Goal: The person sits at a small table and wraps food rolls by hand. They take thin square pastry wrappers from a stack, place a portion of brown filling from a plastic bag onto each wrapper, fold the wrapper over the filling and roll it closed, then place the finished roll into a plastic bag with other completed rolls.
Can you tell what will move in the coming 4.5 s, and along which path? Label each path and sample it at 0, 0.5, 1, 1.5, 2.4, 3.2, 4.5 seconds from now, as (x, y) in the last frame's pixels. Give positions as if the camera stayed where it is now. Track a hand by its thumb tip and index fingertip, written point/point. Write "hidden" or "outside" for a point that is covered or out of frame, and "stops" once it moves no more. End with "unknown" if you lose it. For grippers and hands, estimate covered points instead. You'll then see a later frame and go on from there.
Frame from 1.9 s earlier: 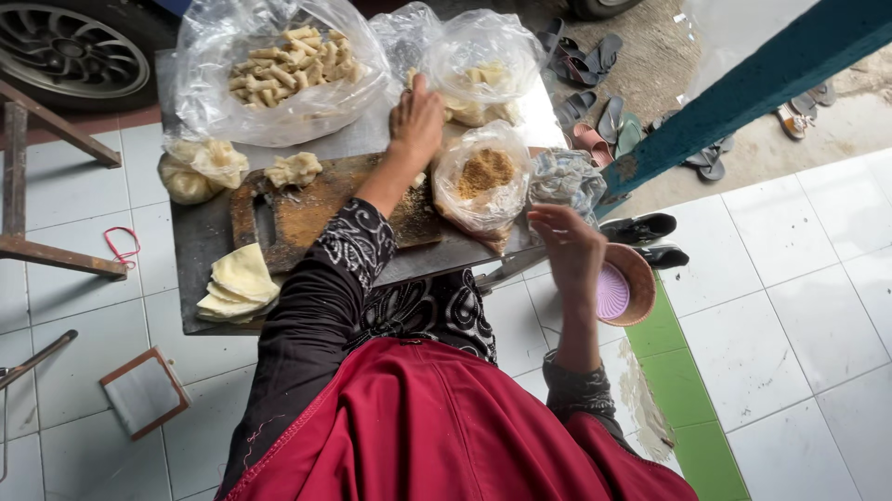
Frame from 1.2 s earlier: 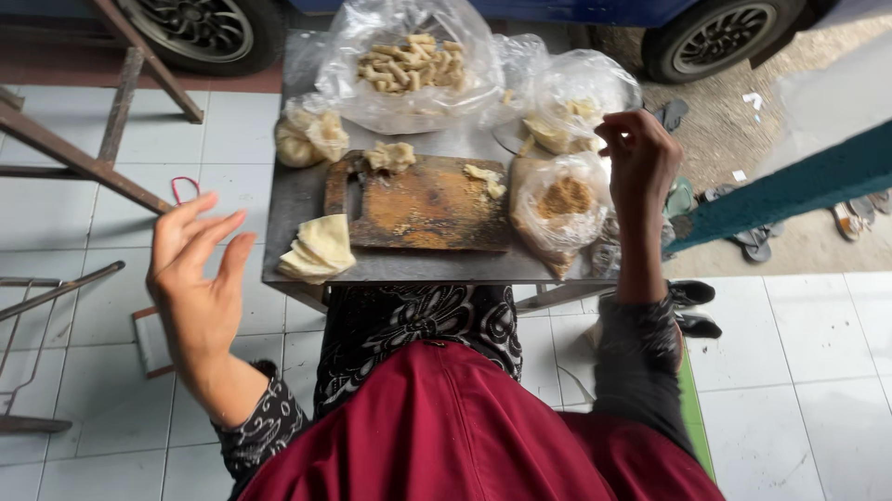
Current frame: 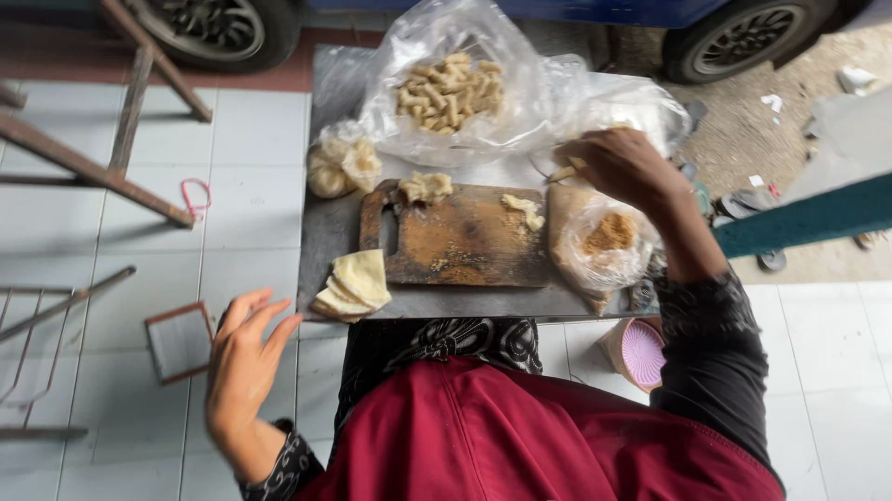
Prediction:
small bunch of pale pastry wrappers: (360, 277) (363, 282) (413, 267) (381, 272) (476, 229) (494, 236) (435, 264)
left hand: (297, 319)/(285, 298) (347, 280)/(344, 272) (362, 288)/(352, 275) (360, 274)/(354, 264) (396, 252)/(374, 237) (383, 270)/(369, 255) (409, 267)/(418, 251)
right hand: (566, 168)/(552, 152) (370, 286)/(359, 243) (427, 258)/(426, 245) (392, 275)/(387, 249) (481, 238)/(483, 229) (500, 229)/(505, 223) (452, 267)/(447, 259)

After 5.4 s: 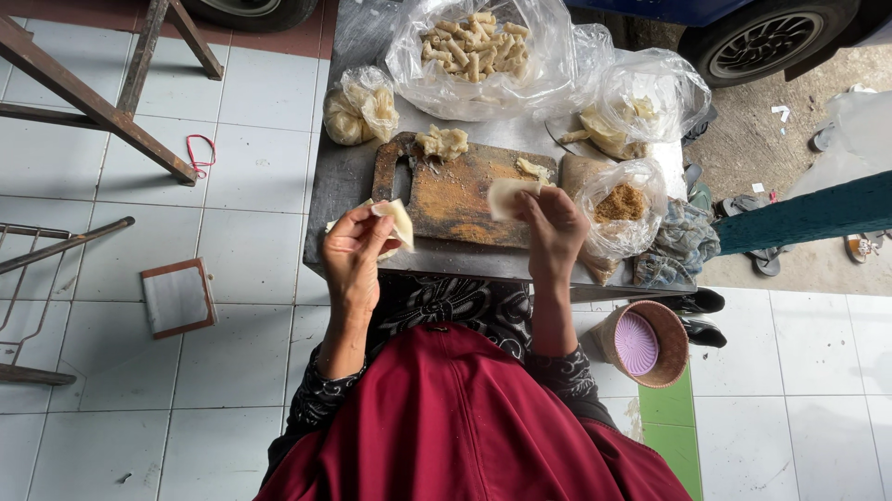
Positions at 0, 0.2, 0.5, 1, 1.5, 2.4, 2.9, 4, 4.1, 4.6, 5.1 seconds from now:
small bunch of pale pastry wrappers: (396, 223) (401, 226) (406, 224) (385, 235) (430, 239) (383, 235) (378, 233) (364, 231) stops
thin pale pastry wrapper: (507, 199) (444, 204) (440, 217) (439, 203) (447, 204) (447, 204) hidden hidden hidden hidden hidden
thin pale pastry wrapper: hidden hidden hidden hidden hidden (504, 213) (449, 206) stops
left hand: (385, 218)/(383, 207) (388, 223)/(384, 210) (401, 224)/(394, 209) (375, 230)/(370, 218) (428, 238)/(426, 233) (377, 227)/(375, 222) (369, 227)/(364, 203) (471, 235)/(458, 219) (473, 234)/(456, 228) (474, 232)/(458, 220) (471, 232)/(459, 221)
right hand: (523, 196)/(526, 189) (448, 218)/(457, 200) (462, 219)/(468, 194) (452, 205)/(459, 189) (440, 248)/(445, 233) (514, 216)/(535, 192) (445, 229)/(451, 205) (508, 176)/(466, 148) (502, 179)/(457, 147) (506, 162)/(463, 163) (487, 211)/(455, 189)

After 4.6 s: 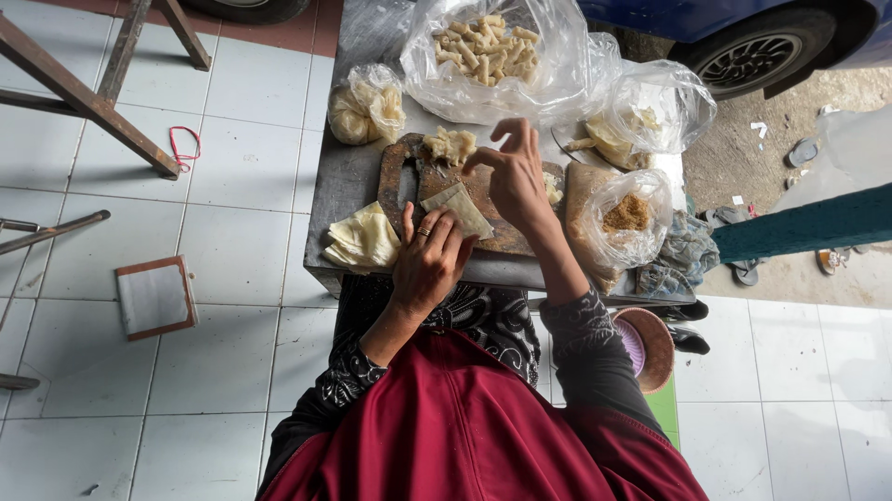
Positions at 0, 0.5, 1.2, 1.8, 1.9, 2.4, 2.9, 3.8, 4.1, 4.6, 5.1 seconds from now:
left hand: (475, 237)/(458, 225) (471, 238)/(459, 226) (465, 236)/(456, 223) (450, 227)/(451, 217) (446, 229)/(451, 216) (417, 229)/(406, 226) (431, 229)/(417, 228) (437, 228)/(425, 231) (434, 222)/(429, 223) (435, 226)/(421, 222) (435, 225)/(423, 220)
right hand: (508, 167)/(465, 167) (488, 216)/(456, 193) (506, 223)/(469, 191) (632, 209)/(650, 196) (617, 209)/(635, 191) (611, 205)/(637, 190) (532, 206)/(553, 194) (492, 237)/(516, 219) (488, 233)/(510, 213) (483, 230)/(508, 204) (485, 230)/(509, 204)

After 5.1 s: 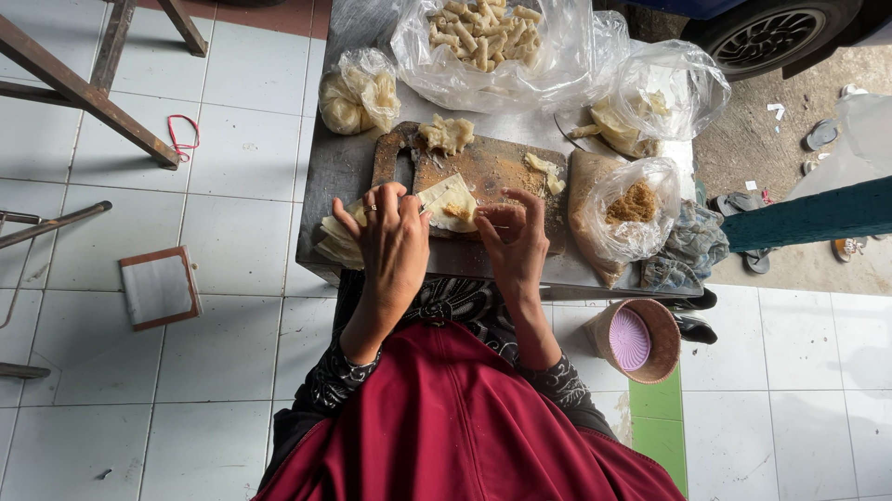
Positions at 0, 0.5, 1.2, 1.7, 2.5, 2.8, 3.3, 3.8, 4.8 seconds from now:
thin pale pastry wrapper: (449, 205) (452, 202) (455, 197) (455, 196) (454, 188) (453, 190) (452, 186) stops
left hand: (429, 216)/(415, 210) (437, 210)/(431, 212) (447, 206)/(449, 196) (437, 216)/(433, 215) (451, 194)/(441, 193) (454, 200)/(444, 198) (445, 199)/(440, 201) (451, 196)/(445, 191) (454, 191)/(446, 184)
right hand: (481, 220)/(505, 193) (476, 218)/(500, 190) (464, 217)/(478, 195) (464, 233)/(459, 209) (460, 208)/(473, 192) (460, 210)/(465, 198) (457, 210)/(464, 194) (455, 202)/(465, 189) (459, 197)/(463, 185)

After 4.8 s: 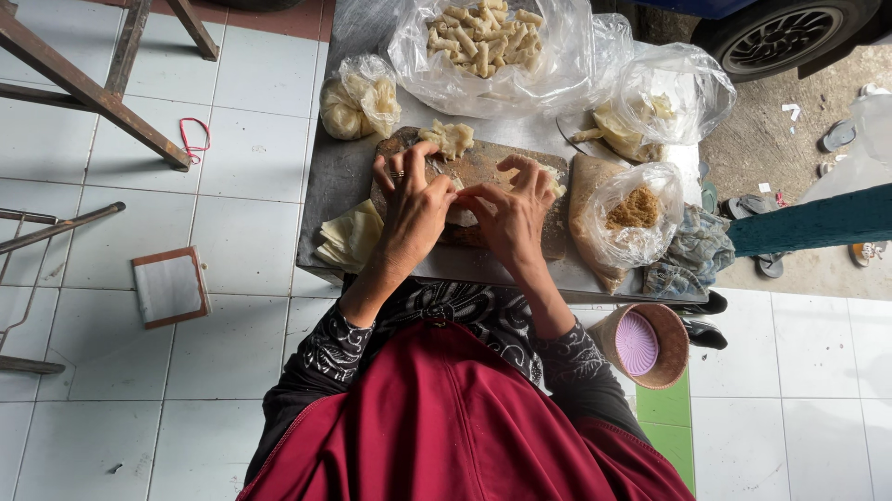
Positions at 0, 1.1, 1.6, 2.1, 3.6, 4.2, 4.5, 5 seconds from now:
thin pale pastry wrapper: (457, 189) (457, 168) (550, 37) hidden hidden hidden hidden hidden
left hand: (456, 198)/(448, 191) (446, 185)/(450, 158) (425, 197)/(400, 194) (423, 199)/(415, 203) (415, 191)/(415, 192) (435, 190)/(432, 196) (457, 194)/(453, 189) (450, 196)/(452, 184)
right hand: (461, 204)/(465, 192) (461, 181)/(469, 168) (567, 50)/(562, 33) (597, 200)/(613, 162) (455, 188)/(472, 176) (481, 213)/(501, 188) (477, 210)/(497, 184) (470, 205)/(493, 182)

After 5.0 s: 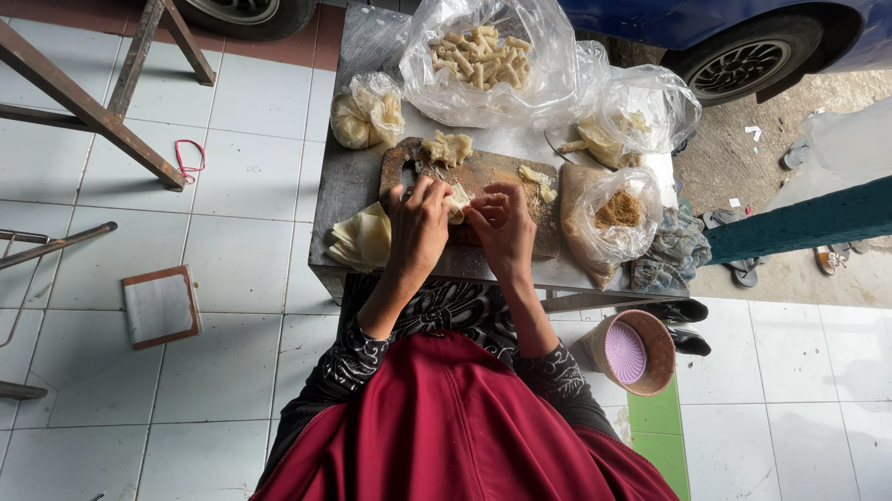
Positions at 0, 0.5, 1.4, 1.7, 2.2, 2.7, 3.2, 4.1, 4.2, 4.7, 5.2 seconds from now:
thin pale pastry wrapper: (456, 203) (454, 196) (454, 195) (453, 194) (452, 193) (452, 196) (441, 216) (444, 214) (442, 213) (443, 208) (444, 246)
left hand: (449, 202)/(451, 190) (436, 217)/(435, 216) (447, 198)/(443, 197) (442, 200)/(440, 201) (444, 193)/(439, 195) (450, 199)/(443, 196) (436, 226)/(435, 220) (436, 217)/(432, 213) (438, 216)/(433, 214) (412, 200)/(412, 187) (423, 224)/(426, 204)
right hand: (467, 210)/(488, 189) (459, 223)/(457, 205) (453, 212)/(459, 199) (455, 214)/(459, 200) (453, 200)/(462, 184) (453, 207)/(459, 195) (447, 236)/(446, 222) (446, 224)/(453, 205) (445, 225)/(450, 213) (451, 191)/(458, 185) (452, 252)/(450, 242)

